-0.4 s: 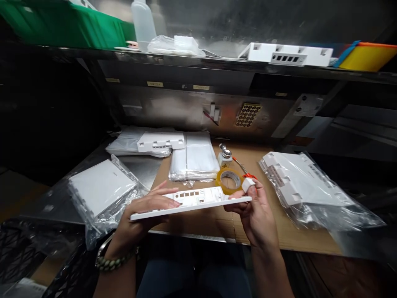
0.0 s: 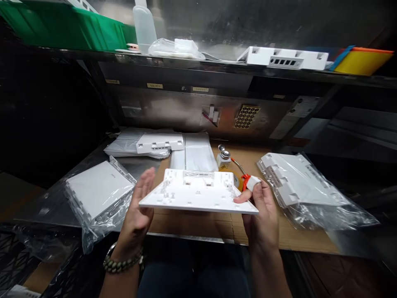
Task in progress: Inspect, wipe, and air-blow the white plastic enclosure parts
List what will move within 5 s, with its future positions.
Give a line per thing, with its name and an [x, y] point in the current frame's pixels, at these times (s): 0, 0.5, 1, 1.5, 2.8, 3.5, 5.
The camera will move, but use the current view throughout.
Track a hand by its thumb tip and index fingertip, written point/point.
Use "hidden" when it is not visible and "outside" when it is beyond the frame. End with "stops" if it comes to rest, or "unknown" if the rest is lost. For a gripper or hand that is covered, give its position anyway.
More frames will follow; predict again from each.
white plastic enclosure cover: [198, 194] [184, 192] [180, 190] [183, 191] [174, 185] [167, 199] [183, 200]
small white wipe: [252, 183] [260, 176] [230, 184] [218, 186] [163, 234] [220, 193] [176, 187]
left hand: [142, 213]/[148, 173] [162, 192]/[173, 186] [160, 194]/[169, 189] [164, 198]/[168, 192] [160, 187]/[146, 170] [139, 201]/[139, 183] [185, 199]/[178, 176]
right hand: [258, 182]/[251, 181] [262, 178]/[262, 172] [227, 189]/[231, 180] [220, 193]/[218, 186] [173, 237]/[167, 231] [227, 195]/[223, 191] [185, 193]/[177, 186]

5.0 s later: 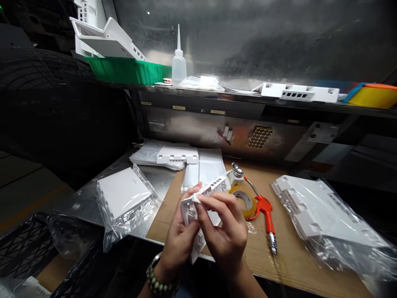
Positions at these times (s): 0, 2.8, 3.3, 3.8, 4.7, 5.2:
white plastic enclosure cover: [200, 211] hidden hidden [244, 231] [258, 216] [238, 199]
small white wipe: [196, 198] [241, 202] [241, 202] hidden hidden hidden
orange air blow gun: [265, 208] outside [266, 204] [272, 204] stops
clear plastic sheet: hidden hidden hidden [218, 168] [211, 167] [210, 166]
right hand: [204, 204]/[199, 196] outside [265, 199]/[270, 201] [289, 236]/[269, 231] [295, 232]/[276, 223] [250, 218]/[249, 202]

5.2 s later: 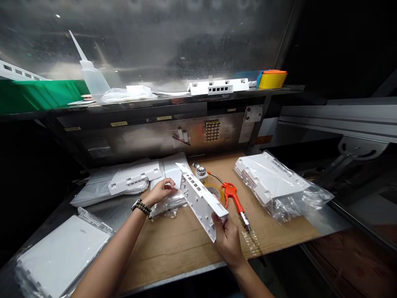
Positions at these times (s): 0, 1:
clear plastic sheet: [172, 175] [176, 167]
left hand: [178, 188]/[176, 188] [179, 180]/[191, 162]
right hand: [214, 215]/[212, 199] [214, 235]/[217, 217]

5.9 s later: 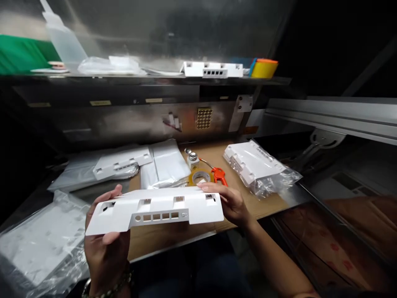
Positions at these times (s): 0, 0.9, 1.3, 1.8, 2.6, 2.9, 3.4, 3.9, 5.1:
white plastic enclosure cover: [156, 209] [174, 218] [175, 215] [168, 213] [164, 216] [163, 216] [174, 213] [175, 206] [145, 205]
small white wipe: hidden [198, 184] [198, 184] [198, 184] [198, 184] [198, 184] [198, 184] hidden [195, 154]
left hand: [117, 232]/[113, 193] [143, 252]/[123, 213] [112, 218]/[150, 209] [87, 232]/[139, 202] [86, 241]/[133, 206] [118, 225]/[124, 210] [149, 229]/[138, 225] [91, 222]/[118, 202] [107, 216]/[124, 203]
right hand: [214, 199]/[205, 191] [208, 213]/[209, 197] [218, 219]/[214, 209] [222, 215]/[216, 202] [215, 209]/[218, 192] [208, 206]/[204, 197] [214, 202]/[213, 188] [217, 208]/[216, 205] [194, 154]/[193, 155]

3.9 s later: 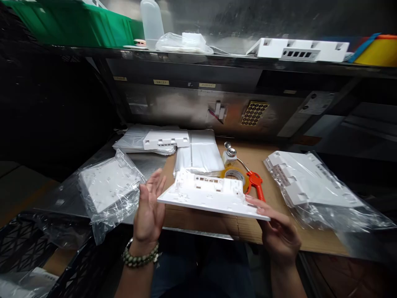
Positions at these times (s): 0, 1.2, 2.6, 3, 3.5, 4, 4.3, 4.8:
white plastic enclosure cover: [210, 195] [180, 184] [180, 178] [174, 182] [172, 188] [182, 207] [186, 206] [194, 192]
small white wipe: hidden [233, 150] [184, 210] [232, 186] [228, 191] [234, 163] [234, 165] [203, 174]
left hand: [143, 182]/[163, 173] [151, 181]/[163, 175] [162, 172]/[151, 159] [136, 179]/[151, 161] [138, 184]/[148, 172] [146, 202]/[144, 183] [147, 200]/[147, 180] [193, 191]/[185, 169]
right hand: [258, 216]/[260, 213] [234, 149]/[232, 150] [184, 213]/[181, 210] [236, 187]/[235, 185] [232, 193]/[229, 190] [239, 165]/[237, 161] [239, 167]/[237, 165] [207, 178]/[204, 172]

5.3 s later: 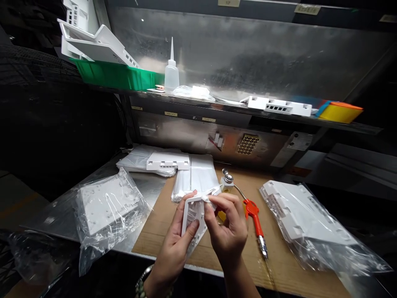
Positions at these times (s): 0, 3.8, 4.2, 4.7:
white plastic enclosure cover: [196, 217] hidden [244, 236] [268, 236]
right hand: [210, 203]/[207, 199] [253, 219]/[252, 215] [283, 246]/[264, 237] [313, 256]/[292, 242]

